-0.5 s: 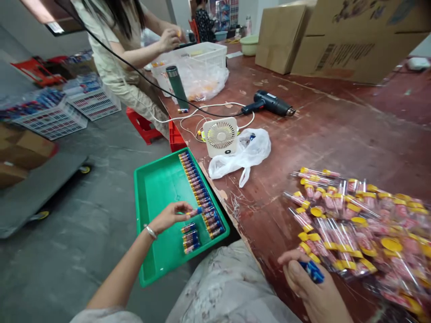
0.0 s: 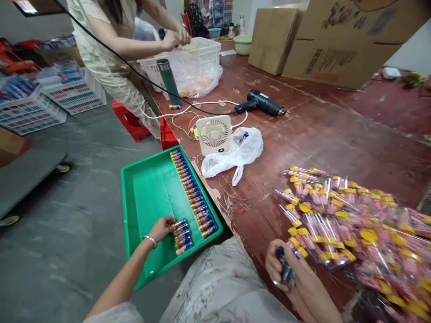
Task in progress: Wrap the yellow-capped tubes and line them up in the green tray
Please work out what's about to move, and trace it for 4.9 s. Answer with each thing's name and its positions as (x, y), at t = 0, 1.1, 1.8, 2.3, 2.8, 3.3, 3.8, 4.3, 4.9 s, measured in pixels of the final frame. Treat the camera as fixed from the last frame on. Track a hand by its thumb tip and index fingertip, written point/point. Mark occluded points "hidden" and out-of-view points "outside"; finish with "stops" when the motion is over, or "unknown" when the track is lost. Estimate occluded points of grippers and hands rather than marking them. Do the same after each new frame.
yellow-capped tube: hidden hidden (298, 247) (281, 243) (296, 263) (291, 256) (300, 256) (301, 251) (299, 248)
bunch of blue wrapper sleeves: (287, 266) (310, 265) (341, 301) (355, 296) (355, 275) (344, 271) (329, 271) (325, 267) (317, 266)
left hand: (177, 222)/(175, 221) (302, 268)/(292, 279) (310, 283)/(301, 292) (279, 244)/(285, 236) (294, 273)/(282, 258) (289, 264)/(277, 251) (301, 272)/(288, 250) (294, 256)/(292, 248) (294, 253)/(288, 248)
right hand: (282, 245)/(272, 255) (306, 269)/(296, 257) (327, 290)/(325, 308) (339, 283)/(347, 307) (344, 261)/(347, 288) (330, 256)/(335, 285) (306, 255)/(293, 246) (303, 252)/(289, 244) (295, 251)/(285, 247)

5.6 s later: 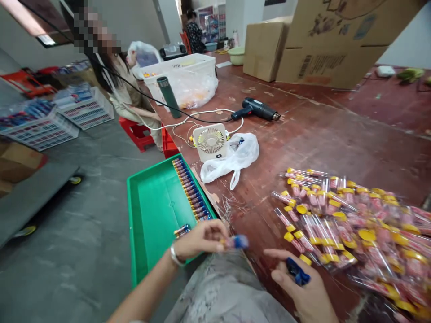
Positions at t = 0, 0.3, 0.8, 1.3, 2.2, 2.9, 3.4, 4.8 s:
yellow-capped tube: (234, 242) (173, 220) (180, 224) (185, 222) stops
yellow-capped tube: (335, 270) (335, 270) (335, 270) (335, 270) (335, 270) (335, 270) (335, 270) (317, 273)
bunch of blue wrapper sleeves: (297, 271) (295, 271) (292, 260) (295, 265) (295, 265) (304, 266) (408, 315) (376, 293)
left hand: (225, 249)/(224, 238) (177, 217)/(175, 218) (181, 219)/(176, 219) (248, 236)/(245, 233) (285, 253)/(291, 254) (290, 265)/(288, 247) (296, 259)/(297, 258) (291, 272)/(297, 269)
right hand: (269, 267)/(268, 257) (271, 267)/(271, 272) (284, 256)/(274, 253) (284, 259)/(280, 255) (287, 273)/(281, 271) (303, 264)/(289, 261) (371, 289)/(369, 300) (349, 268)/(357, 292)

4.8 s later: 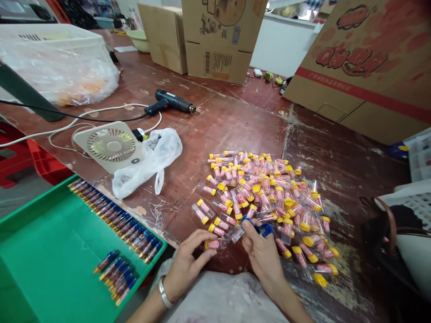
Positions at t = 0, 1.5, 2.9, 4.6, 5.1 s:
yellow-capped tube: (215, 244) (198, 239) (202, 227) (95, 264) (96, 258)
bunch of blue wrapper sleeves: (260, 229) (238, 223) (225, 228) hidden (208, 229)
left hand: (215, 248)/(219, 242) (202, 246)/(203, 236) (199, 233)/(198, 231) (93, 259)/(93, 259) (149, 243)/(149, 243)
right hand: (245, 221)/(254, 234) (222, 215)/(227, 228) (205, 229)/(210, 236) unknown

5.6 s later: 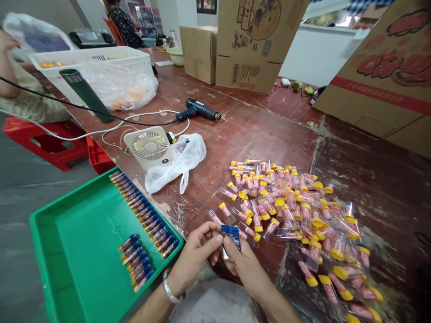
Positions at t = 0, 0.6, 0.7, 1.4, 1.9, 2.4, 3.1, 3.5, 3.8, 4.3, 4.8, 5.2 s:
yellow-capped tube: (215, 218) (217, 219) (219, 222) (224, 240) (224, 241) (227, 234) (226, 233) (226, 232) (227, 232) (192, 242) (116, 240) (125, 239)
bunch of blue wrapper sleeves: (230, 237) (256, 232) (262, 232) (265, 229) (265, 234) (247, 236) (249, 234) (248, 234) (249, 234) (235, 240) (223, 239) (222, 239)
left hand: (225, 235)/(223, 238) (216, 221)/(223, 219) (216, 223)/(222, 221) (224, 251)/(222, 241) (225, 253)/(222, 242) (227, 250)/(220, 232) (222, 239)/(220, 235) (223, 238)/(220, 236) (223, 235)/(220, 235) (176, 251)/(179, 240) (116, 235)/(117, 233) (119, 232)/(115, 232)
right hand: (226, 237)/(220, 242) (241, 230)/(243, 239) (245, 228)/(250, 241) (249, 221)/(259, 235) (243, 227)/(248, 238) (225, 237)/(224, 228) (228, 232)/(224, 226) (226, 232)/(224, 227) (227, 231)/(225, 228) (215, 242)/(216, 233) (216, 239)/(213, 243) (212, 237)/(213, 246)

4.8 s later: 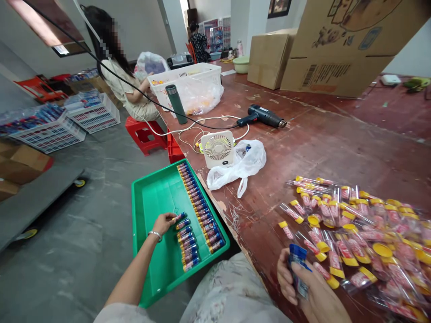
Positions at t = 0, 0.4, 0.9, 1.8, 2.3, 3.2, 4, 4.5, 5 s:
yellow-capped tube: (287, 231) (287, 231) (287, 231) (278, 230) (296, 264) (300, 257) (300, 254) (184, 209) (180, 218)
bunch of blue wrapper sleeves: (298, 265) (299, 265) (306, 271) (362, 278) (358, 271) (336, 277) (326, 276) (317, 276) (296, 270)
left hand: (180, 214)/(179, 213) (184, 213)/(180, 212) (304, 263)/(295, 262) (284, 235)/(287, 233) (308, 280)/(300, 265) (302, 265)/(301, 256) (301, 263)/(296, 257) (191, 212)/(188, 209) (179, 214)/(179, 212)
right hand: (291, 261)/(282, 263) (288, 258)/(284, 267) (291, 270)/(291, 269) (345, 266)/(358, 290) (345, 263)/(350, 286) (311, 261)/(307, 266) (300, 259)/(295, 261) (291, 263)/(284, 252) (289, 261)/(279, 257)

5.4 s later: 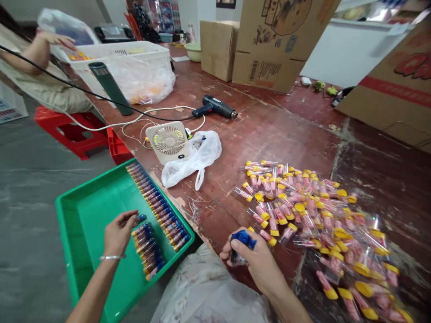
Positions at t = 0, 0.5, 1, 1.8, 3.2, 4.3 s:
yellow-capped tube: hidden hidden hidden (260, 245) (252, 246) (255, 237)
bunch of blue wrapper sleeves: (242, 243) (252, 245) (260, 244) (299, 265) (288, 241) (274, 244)
left hand: (141, 213)/(140, 213) (252, 259)/(239, 259) (252, 246)/(250, 260) (254, 248)/(257, 245) (249, 255)/(247, 249) (252, 255)/(249, 237)
right hand: (232, 239)/(233, 241) (243, 241)/(247, 248) (255, 241)/(256, 245) (291, 260)/(290, 271) (274, 232)/(278, 248) (255, 240)/(251, 237)

